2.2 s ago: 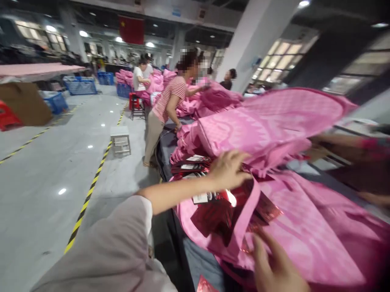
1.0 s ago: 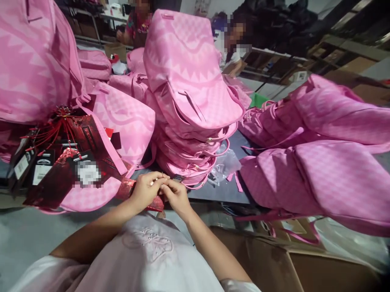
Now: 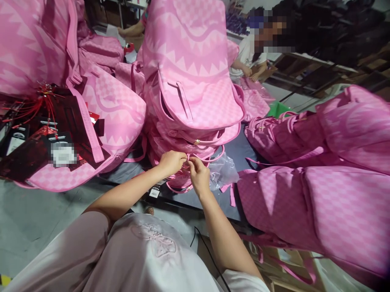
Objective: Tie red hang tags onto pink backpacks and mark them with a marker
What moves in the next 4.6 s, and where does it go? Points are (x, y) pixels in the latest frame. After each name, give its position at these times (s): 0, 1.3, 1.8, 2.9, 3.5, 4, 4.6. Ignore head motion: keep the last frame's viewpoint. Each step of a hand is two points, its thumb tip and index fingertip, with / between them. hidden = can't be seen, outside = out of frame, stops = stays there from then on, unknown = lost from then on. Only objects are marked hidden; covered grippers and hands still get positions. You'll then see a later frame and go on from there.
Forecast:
red hang tag: (155, 190) (141, 179) stops
left hand: (184, 159)/(187, 162) (184, 167)/(186, 167) (181, 166)/(183, 166) (180, 167)/(182, 170) (182, 169)/(182, 167) (184, 167)/(185, 163) (181, 165)/(183, 166)

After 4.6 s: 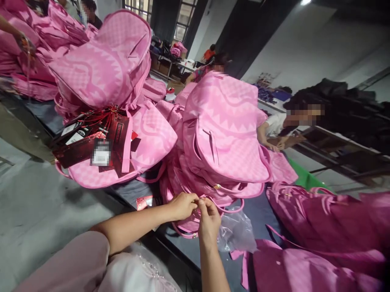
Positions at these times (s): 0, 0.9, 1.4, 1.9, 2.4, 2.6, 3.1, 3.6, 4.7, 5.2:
red hang tag: hidden hidden hidden (123, 140) (132, 151) (126, 145) (156, 195) (175, 195) (182, 187) (184, 188)
left hand: (195, 204)/(197, 205) (199, 200)/(199, 198) (117, 116)/(116, 101) (117, 112)/(119, 100) (119, 107)/(121, 101) (122, 109)/(119, 92) (171, 178)/(173, 179) (180, 169)/(184, 171) (187, 174)/(187, 176) (194, 179)/(195, 180)

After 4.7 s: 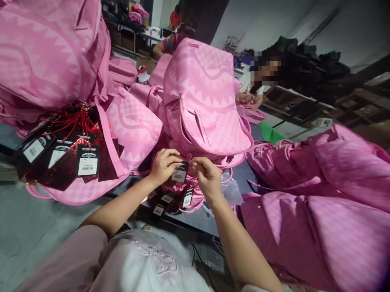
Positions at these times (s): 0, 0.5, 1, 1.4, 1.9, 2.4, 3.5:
left hand: (181, 162)/(181, 163) (188, 164)/(189, 165) (185, 165)/(188, 165) (183, 166)/(188, 164) (187, 167)/(187, 161) (190, 166)/(188, 163) (191, 165)/(188, 162)

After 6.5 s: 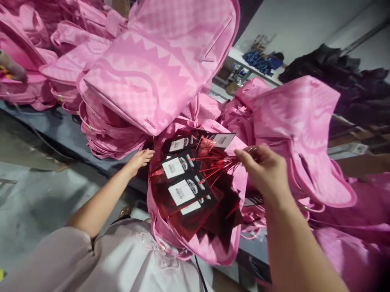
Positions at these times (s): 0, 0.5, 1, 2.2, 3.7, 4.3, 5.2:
bunch of red hang tags: (195, 185) (209, 178) stops
red hang tag: hidden hidden hidden (87, 181) (129, 208) (136, 203) hidden
left hand: (149, 149)/(151, 154) (237, 166)/(231, 161) (237, 166)/(227, 162) (123, 170)/(128, 170) (137, 205)/(145, 196) (138, 197)/(140, 199) (144, 205)/(146, 206)
right hand: (234, 151)/(240, 158) (241, 148)/(247, 152) (241, 155)/(240, 157) (126, 228)/(129, 222) (145, 202)/(145, 207) stops

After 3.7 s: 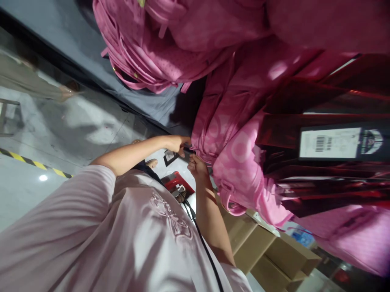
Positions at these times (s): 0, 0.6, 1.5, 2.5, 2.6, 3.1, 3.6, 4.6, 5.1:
red hang tag: (171, 156) (180, 153) hidden hidden hidden hidden hidden hidden hidden
left hand: (183, 157)/(190, 147) (184, 148)/(185, 149) (188, 155)/(188, 155) (185, 155)/(184, 154) (185, 155)/(185, 153) (185, 159)/(186, 158) (186, 159)/(187, 158) (188, 153)/(186, 154) (191, 154)/(188, 154)

